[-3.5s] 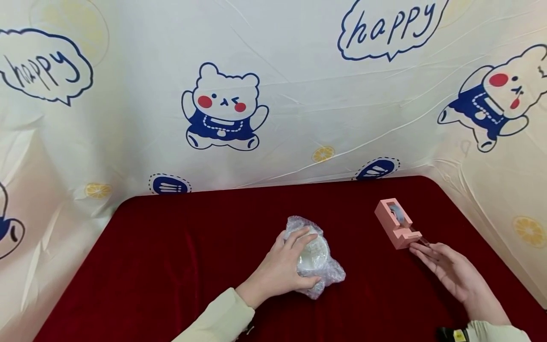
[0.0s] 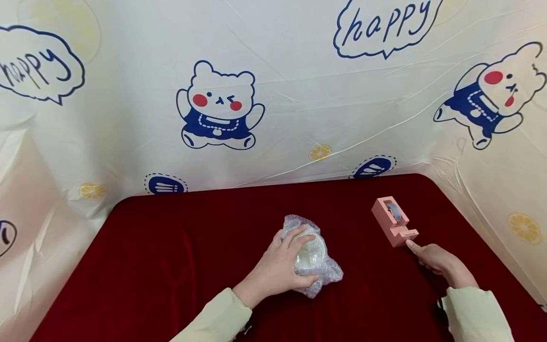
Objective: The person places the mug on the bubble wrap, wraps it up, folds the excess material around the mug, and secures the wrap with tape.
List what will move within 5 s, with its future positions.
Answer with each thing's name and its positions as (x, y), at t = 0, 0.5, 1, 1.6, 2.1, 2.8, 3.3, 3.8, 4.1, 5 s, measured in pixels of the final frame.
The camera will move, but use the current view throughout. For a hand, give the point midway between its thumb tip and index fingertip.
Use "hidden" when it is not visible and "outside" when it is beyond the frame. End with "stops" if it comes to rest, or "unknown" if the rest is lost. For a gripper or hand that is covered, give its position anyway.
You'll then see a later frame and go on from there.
strip of clear tape: hidden (411, 243) (413, 246) (416, 249) (345, 241) (338, 245) (337, 243) (334, 246) (321, 254) (314, 253)

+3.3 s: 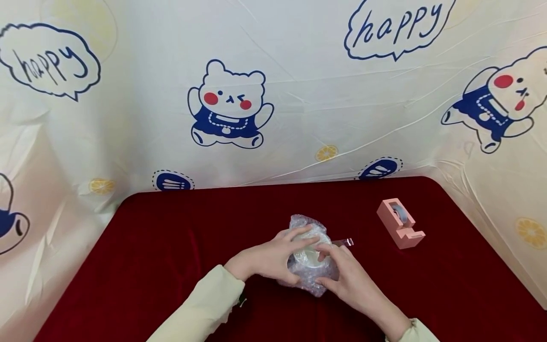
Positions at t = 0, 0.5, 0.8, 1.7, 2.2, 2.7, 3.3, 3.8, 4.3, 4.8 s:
strip of clear tape: (343, 242) (340, 246) (327, 253) (321, 252) (318, 255) (328, 247) (328, 249) (331, 256) (326, 256) (328, 247)
right hand: (308, 266) (306, 272) (298, 276) (297, 270) (305, 268) (314, 255) (319, 252) (320, 265) (313, 262) (318, 250)

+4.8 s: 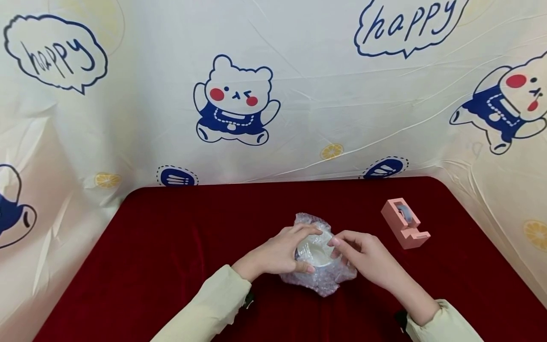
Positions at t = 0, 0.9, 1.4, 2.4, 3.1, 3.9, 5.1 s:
strip of clear tape: (332, 246) (332, 258) (329, 253) (334, 253) (336, 239) (322, 231) (308, 228)
left hand: (311, 250) (312, 251) (311, 251) (311, 254) (312, 253) (313, 249) (297, 238)
right hand: (323, 248) (322, 264) (319, 255) (327, 255) (328, 242) (316, 233) (301, 228)

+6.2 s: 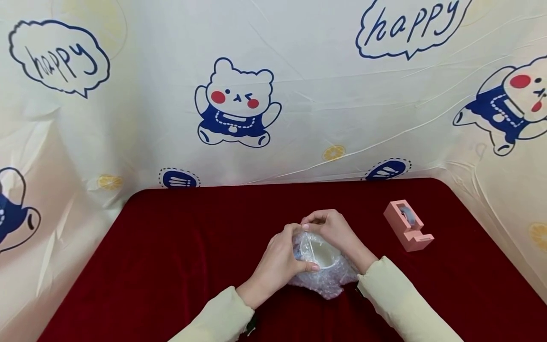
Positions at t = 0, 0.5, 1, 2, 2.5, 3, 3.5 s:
right hand: (294, 227) (299, 223) (302, 223) (323, 223) (322, 228) (324, 227) (328, 225)

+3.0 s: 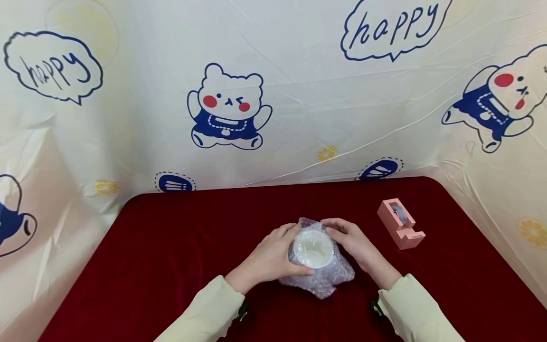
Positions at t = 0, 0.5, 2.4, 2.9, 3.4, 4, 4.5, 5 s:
strip of clear tape: hidden hidden hidden hidden (413, 228) (421, 239) (426, 240) (426, 240)

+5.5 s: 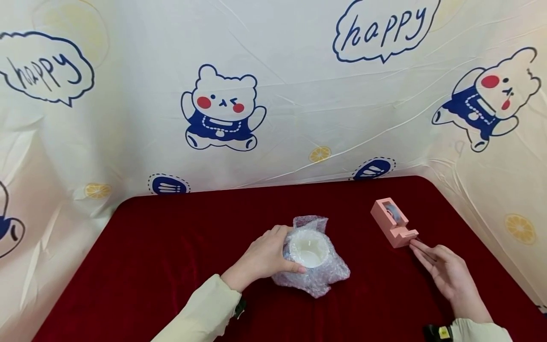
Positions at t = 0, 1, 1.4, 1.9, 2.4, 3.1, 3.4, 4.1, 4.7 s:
strip of clear tape: (421, 242) (417, 242) (413, 240) (413, 244) (428, 230) (327, 213) (321, 217) (318, 222) (314, 222)
left hand: (293, 249) (293, 249) (293, 249) (292, 249) (292, 245) (295, 246) (302, 244) (304, 250) (304, 251)
right hand: (427, 252) (425, 251) (412, 244) (413, 248) (426, 233) (326, 217) (321, 221) (318, 221) (313, 218)

